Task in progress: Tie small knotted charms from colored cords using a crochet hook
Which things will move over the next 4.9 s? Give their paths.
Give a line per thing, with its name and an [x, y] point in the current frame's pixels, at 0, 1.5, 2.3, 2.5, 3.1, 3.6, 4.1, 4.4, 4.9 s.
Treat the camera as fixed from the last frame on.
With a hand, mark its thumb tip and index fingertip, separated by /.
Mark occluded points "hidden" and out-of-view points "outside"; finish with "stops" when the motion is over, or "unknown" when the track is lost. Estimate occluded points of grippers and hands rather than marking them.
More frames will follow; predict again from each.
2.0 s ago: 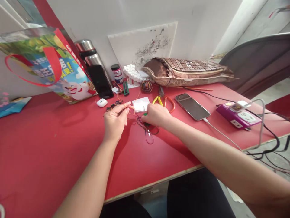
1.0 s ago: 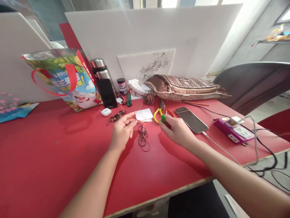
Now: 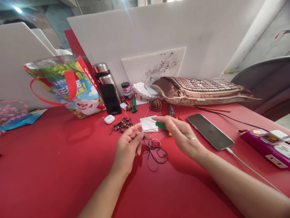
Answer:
green-handled crochet hook: [164, 126] [158, 138] [159, 134] [159, 134] [167, 128] [173, 124] [175, 124] [169, 130] [166, 133]
multicolored looped cord with knotted charm: [155, 150] [156, 158] [155, 150] stops
left hand: [146, 130]/[142, 124] [149, 132]/[141, 119] [138, 126]/[133, 116] [135, 127]/[130, 118] [129, 129]/[129, 118] [117, 126]/[117, 118] [117, 120]/[118, 125] [148, 136]/[145, 137] [149, 138]/[149, 141]
right hand: [163, 121]/[151, 122] [149, 141]/[143, 136] [152, 137]/[149, 139] [152, 138]/[149, 139] [156, 130]/[157, 128] [160, 127]/[166, 124] [162, 127]/[167, 125] [156, 133]/[161, 131] [154, 135]/[159, 135]

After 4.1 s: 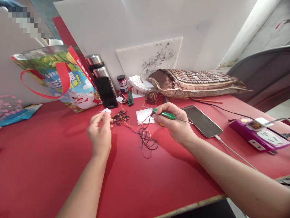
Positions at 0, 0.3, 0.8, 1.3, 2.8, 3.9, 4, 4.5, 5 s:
green-handled crochet hook: [166, 114] [160, 120] [158, 123] [156, 125] [159, 124] [158, 126] [158, 125] [159, 128] [159, 128]
multicolored looped cord with knotted charm: [148, 139] [147, 139] [147, 139] [147, 140] [145, 141] [147, 142] [147, 142] [148, 144] [148, 145]
left hand: [111, 113]/[113, 118] [141, 126]/[138, 127] [142, 129]/[142, 131] [142, 127]/[147, 126] [145, 128]/[142, 120] [149, 130]/[146, 121] [147, 130]/[146, 121] [150, 132]/[147, 120] [151, 131]/[149, 120]
right hand: [154, 117]/[159, 116] [149, 123]/[153, 122] [147, 125]/[151, 125] [145, 127]/[149, 126] [148, 125]/[149, 123] [146, 128]/[143, 126] [146, 127]/[143, 125] [145, 131]/[146, 128] [144, 131]/[147, 129]

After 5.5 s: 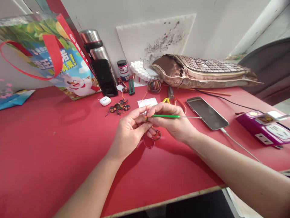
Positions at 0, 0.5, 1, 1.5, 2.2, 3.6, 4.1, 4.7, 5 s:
green-handled crochet hook: [166, 116] [164, 119] [161, 117] [163, 119] [161, 126] [166, 112] [166, 115] [167, 113] [169, 112]
left hand: [157, 122]/[152, 108] [150, 117]/[146, 103] [151, 117]/[143, 101] [149, 116]/[142, 102] [150, 116]/[145, 105] [148, 116]/[141, 101] [149, 117]/[138, 100] [148, 117]/[138, 101] [145, 115]/[136, 99]
right hand: [149, 120]/[152, 118] [146, 122]/[147, 118] [147, 118]/[144, 115] [149, 119]/[148, 115] [149, 126]/[143, 109] [157, 108]/[155, 112] [154, 111]/[155, 117] [156, 106]/[155, 114] [160, 105]/[157, 112]

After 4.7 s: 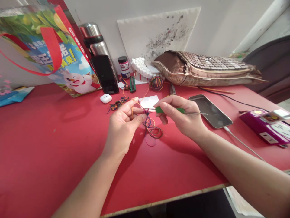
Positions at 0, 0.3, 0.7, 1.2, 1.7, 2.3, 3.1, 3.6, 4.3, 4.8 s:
left hand: [151, 114]/[140, 98] [148, 112]/[137, 96] [146, 112]/[137, 96] [146, 111]/[136, 97] [146, 112]/[137, 97] [145, 112]/[137, 97] [145, 111]/[136, 101] [145, 111]/[137, 105] [145, 112]/[138, 102] [145, 111]/[138, 100]

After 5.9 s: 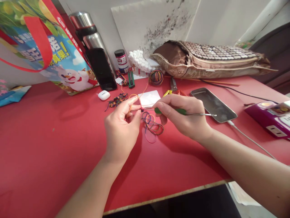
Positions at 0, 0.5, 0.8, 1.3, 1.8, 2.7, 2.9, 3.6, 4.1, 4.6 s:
green-handled crochet hook: [171, 111] [163, 123] [159, 119] [163, 125] [151, 131] [155, 125] [156, 120] [160, 114] [163, 110] [170, 104]
multicolored looped cord with knotted charm: [152, 125] [151, 127] [151, 127] [149, 128] [143, 130] [146, 130] [148, 130] [149, 127] [150, 127] [152, 127]
left hand: [143, 112]/[140, 98] [144, 107]/[136, 101] [143, 107]/[134, 99] [142, 106]/[133, 96] [135, 106]/[129, 97] [138, 105]/[128, 85] [139, 104]/[129, 84] [135, 105]/[126, 82] [135, 105]/[128, 83] [141, 114]/[148, 90]
right hand: [155, 105]/[157, 115] [149, 119]/[144, 118] [147, 120]/[142, 114] [150, 120]/[139, 114] [143, 122]/[134, 112] [145, 125]/[136, 112] [146, 120]/[138, 107] [149, 115]/[143, 111] [150, 111]/[148, 109] [156, 108]/[158, 110]

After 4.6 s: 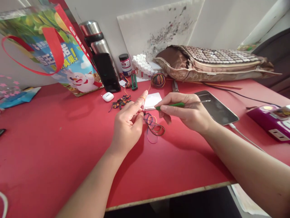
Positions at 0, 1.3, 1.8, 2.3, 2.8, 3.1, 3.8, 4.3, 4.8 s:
green-handled crochet hook: [171, 106] [176, 105] [175, 107] [175, 105] [178, 103] [175, 114] [176, 104] [178, 103] [179, 104]
left hand: [144, 115]/[150, 93] [145, 116]/[153, 93] [144, 118]/[166, 104] [148, 120]/[165, 101] [147, 114]/[151, 92] [144, 111]/[147, 93] [148, 118]/[172, 102] [143, 115]/[147, 86] [147, 111]/[151, 92]
right hand: [158, 109]/[160, 112] [163, 107]/[167, 111] [163, 110]/[167, 113] [167, 109]/[171, 109] [164, 107]/[168, 109] [161, 114]/[160, 120] [165, 104]/[171, 106] [163, 106]/[169, 108] [163, 105]/[167, 109]

